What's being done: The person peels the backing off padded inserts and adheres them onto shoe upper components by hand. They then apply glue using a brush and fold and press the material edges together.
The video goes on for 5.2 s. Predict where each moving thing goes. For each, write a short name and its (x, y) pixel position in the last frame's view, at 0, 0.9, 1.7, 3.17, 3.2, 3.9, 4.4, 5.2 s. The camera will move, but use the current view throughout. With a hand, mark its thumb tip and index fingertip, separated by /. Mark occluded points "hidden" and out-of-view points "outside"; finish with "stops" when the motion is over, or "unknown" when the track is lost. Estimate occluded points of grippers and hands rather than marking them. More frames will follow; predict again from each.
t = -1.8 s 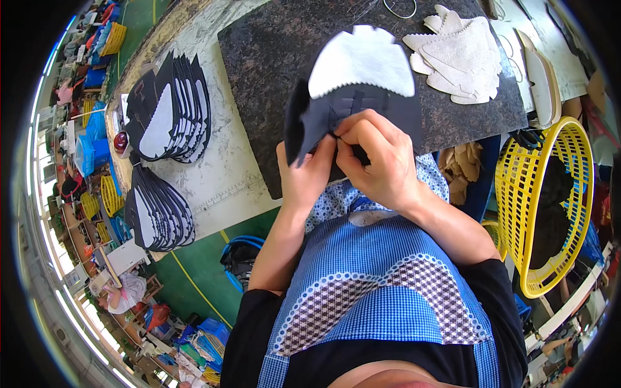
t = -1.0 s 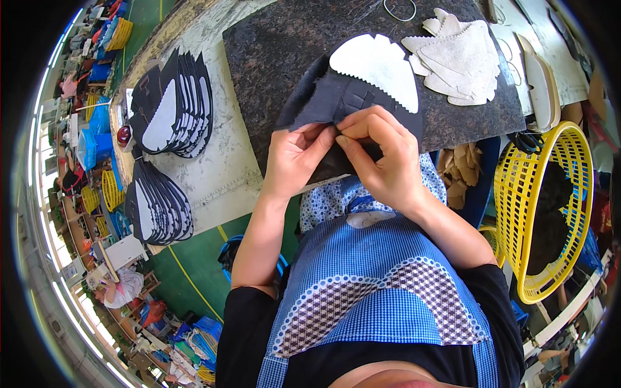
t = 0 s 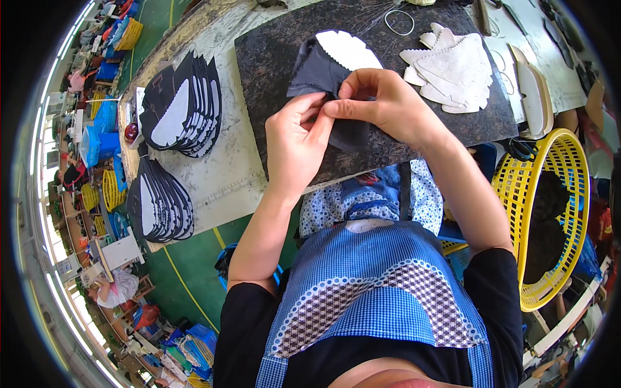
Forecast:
black shoe upper with white toe insert: (335, 78) (366, 54) (398, 89) (310, 60) (311, 61) (340, 76) (311, 82) (342, 115)
left hand: (328, 104)/(325, 95) (341, 77)/(340, 61) (382, 76)/(376, 56) (304, 82)/(301, 76) (303, 81)/(300, 75) (316, 101)/(319, 93) (312, 97)/(314, 90) (321, 148)/(313, 120)
right hand: (329, 109)/(345, 106) (355, 81)/(365, 69) (454, 110)/(442, 96) (322, 90)/(326, 87) (322, 95)/(326, 91) (331, 112)/(336, 109) (344, 119)/(324, 118) (395, 137)/(403, 148)

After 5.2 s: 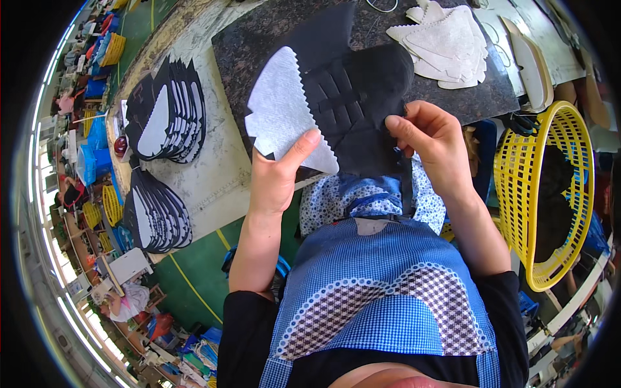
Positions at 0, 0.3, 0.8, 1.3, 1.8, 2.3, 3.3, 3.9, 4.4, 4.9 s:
black shoe upper with white toe insert: (328, 102) (351, 102) (346, 91) (351, 91) (353, 95) (351, 96) (344, 90) (362, 108) (366, 113) (371, 107)
left hand: (310, 139)/(298, 111) (294, 120)/(238, 97) (374, 126)/(368, 119) (370, 121)/(363, 117) (360, 123)/(357, 115) (362, 126)/(360, 118) (350, 110)/(345, 109) (340, 118)/(336, 101) (349, 136)/(351, 122) (384, 152)/(365, 133)
right hand: (388, 119)/(398, 130) (393, 118)/(401, 125) (399, 135)/(387, 124) (405, 144)/(390, 122) (403, 139)/(397, 131) (407, 148)/(385, 129) (393, 119)/(369, 100) (430, 133)/(403, 116) (427, 149)/(401, 121) (422, 168)/(401, 147)

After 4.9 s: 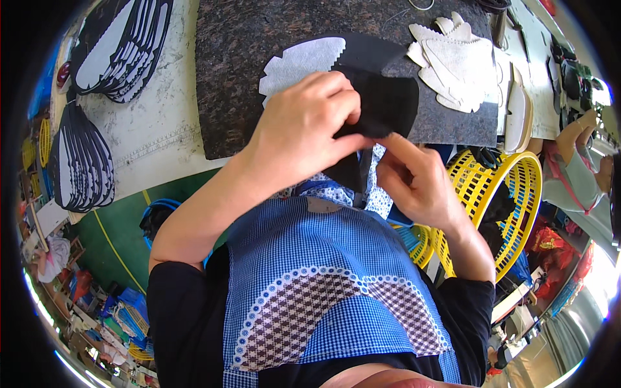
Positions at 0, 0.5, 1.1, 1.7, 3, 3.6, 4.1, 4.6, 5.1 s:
black shoe upper with white toe insert: (359, 92) (346, 90) (340, 83) (337, 88) (326, 99) (335, 102) (330, 101) (312, 107) (308, 139)
left hand: (356, 143)/(345, 118) (334, 127)/(326, 124) (322, 118)/(318, 120) (324, 127)/(324, 125) (292, 140)/(273, 77) (292, 149)/(266, 76) (293, 139)/(261, 62) (254, 106)/(160, 37) (318, 121)/(320, 85)
right hand: (390, 171)/(375, 144) (379, 152)/(366, 130) (364, 154)/(349, 131) (363, 151)/(347, 132) (371, 143)/(378, 121) (365, 155)/(377, 117) (365, 145)/(372, 104) (361, 130)/(356, 97) (424, 152)/(398, 75)

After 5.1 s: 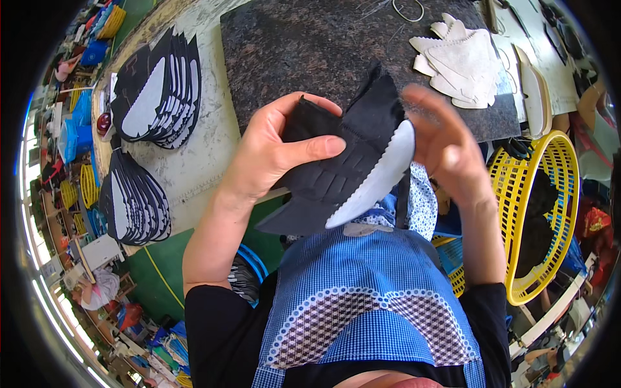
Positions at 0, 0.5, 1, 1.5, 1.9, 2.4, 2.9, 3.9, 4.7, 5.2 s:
black shoe upper with white toe insert: (342, 165) (354, 187) (357, 199) (358, 198) (359, 199) (361, 184) (365, 182) (361, 170) (333, 126) (341, 124)
left hand: (346, 148)/(342, 116) (364, 175)/(368, 142) (356, 193)/(371, 169) (361, 187)/(377, 169) (373, 192)/(378, 179) (376, 179)/(377, 165) (361, 177)/(368, 142) (366, 154)/(367, 115) (322, 91)/(335, 72) (322, 91)/(324, 85)
right hand: (440, 154)/(407, 90) (380, 174)/(381, 165) (386, 189)/(382, 171) (391, 187)/(385, 167) (395, 191)/(390, 172) (384, 174)/(380, 152) (395, 176)/(386, 154) (399, 158)/(387, 147) outside unknown

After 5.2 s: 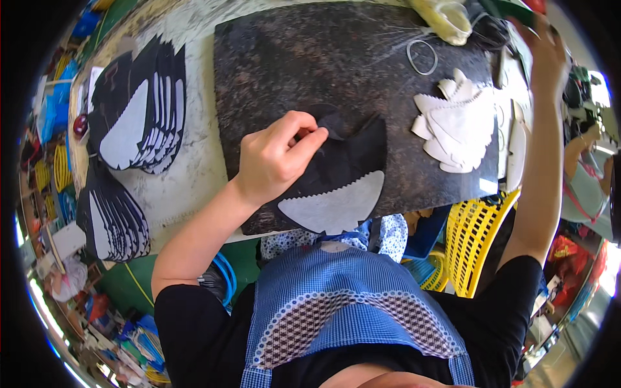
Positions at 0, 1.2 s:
green glue brush: (509, 11) (344, 80)
right hand: (535, 25)/(524, 18) (326, 88)/(344, 71)

